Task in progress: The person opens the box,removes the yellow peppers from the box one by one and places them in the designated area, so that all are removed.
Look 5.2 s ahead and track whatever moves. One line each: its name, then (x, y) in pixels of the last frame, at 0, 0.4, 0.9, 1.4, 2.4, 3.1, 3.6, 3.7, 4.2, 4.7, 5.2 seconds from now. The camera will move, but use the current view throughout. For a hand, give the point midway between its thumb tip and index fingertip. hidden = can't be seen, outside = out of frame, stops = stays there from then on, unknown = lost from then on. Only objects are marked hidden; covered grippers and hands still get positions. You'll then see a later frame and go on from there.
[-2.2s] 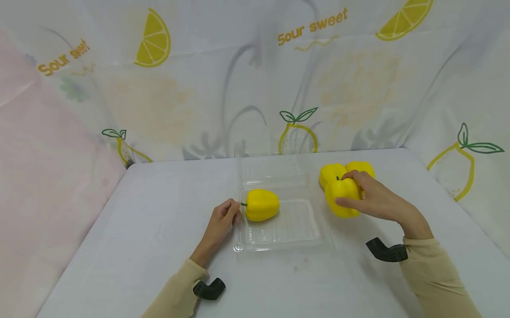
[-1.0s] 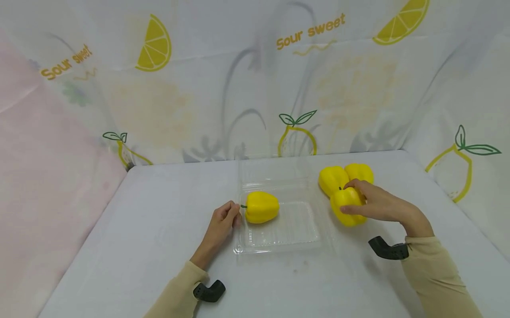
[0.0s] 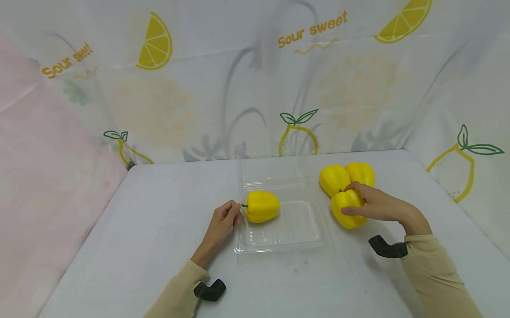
right hand: (340, 202) (340, 202) (340, 204) (342, 203) (343, 191) (328, 187) (317, 190) (315, 191) (304, 197) (292, 202) (283, 205)

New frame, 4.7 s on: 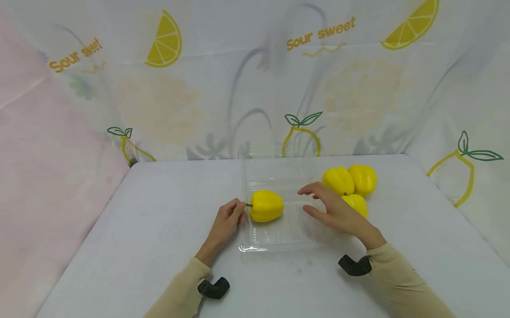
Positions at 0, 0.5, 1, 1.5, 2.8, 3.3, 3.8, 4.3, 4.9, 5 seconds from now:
right hand: (298, 203) (289, 205) (280, 206) (268, 204) (261, 213) (260, 212) (261, 213) (261, 213) (263, 210) (263, 210)

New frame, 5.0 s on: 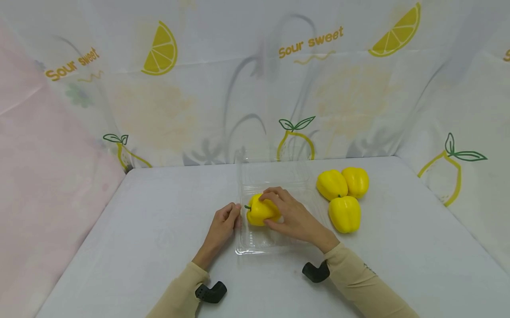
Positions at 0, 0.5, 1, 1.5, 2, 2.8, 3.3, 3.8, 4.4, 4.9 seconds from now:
yellow bell pepper: (264, 210) (268, 206) (273, 202) (282, 196) (288, 193) (304, 186) (313, 184) (321, 183) (334, 182) (343, 181)
right hand: (258, 212) (263, 208) (268, 203) (276, 195) (283, 190) (302, 182) (311, 178) (321, 175) (335, 171) (345, 170)

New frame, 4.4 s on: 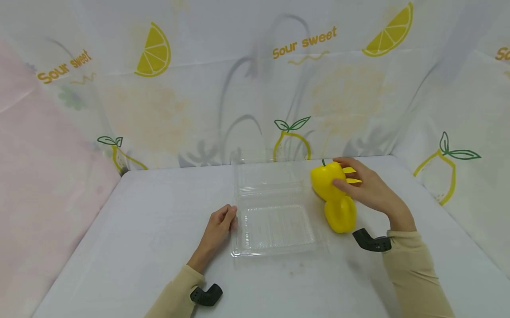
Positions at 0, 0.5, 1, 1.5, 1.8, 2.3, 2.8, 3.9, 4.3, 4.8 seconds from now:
yellow bell pepper: (329, 182) (338, 181) (346, 181) (353, 182) (358, 184) (365, 188) (369, 194) (373, 206) stops
right hand: (330, 171) (340, 170) (349, 170) (356, 170) (360, 172) (364, 177) (365, 185) (366, 197) (365, 198) (362, 200)

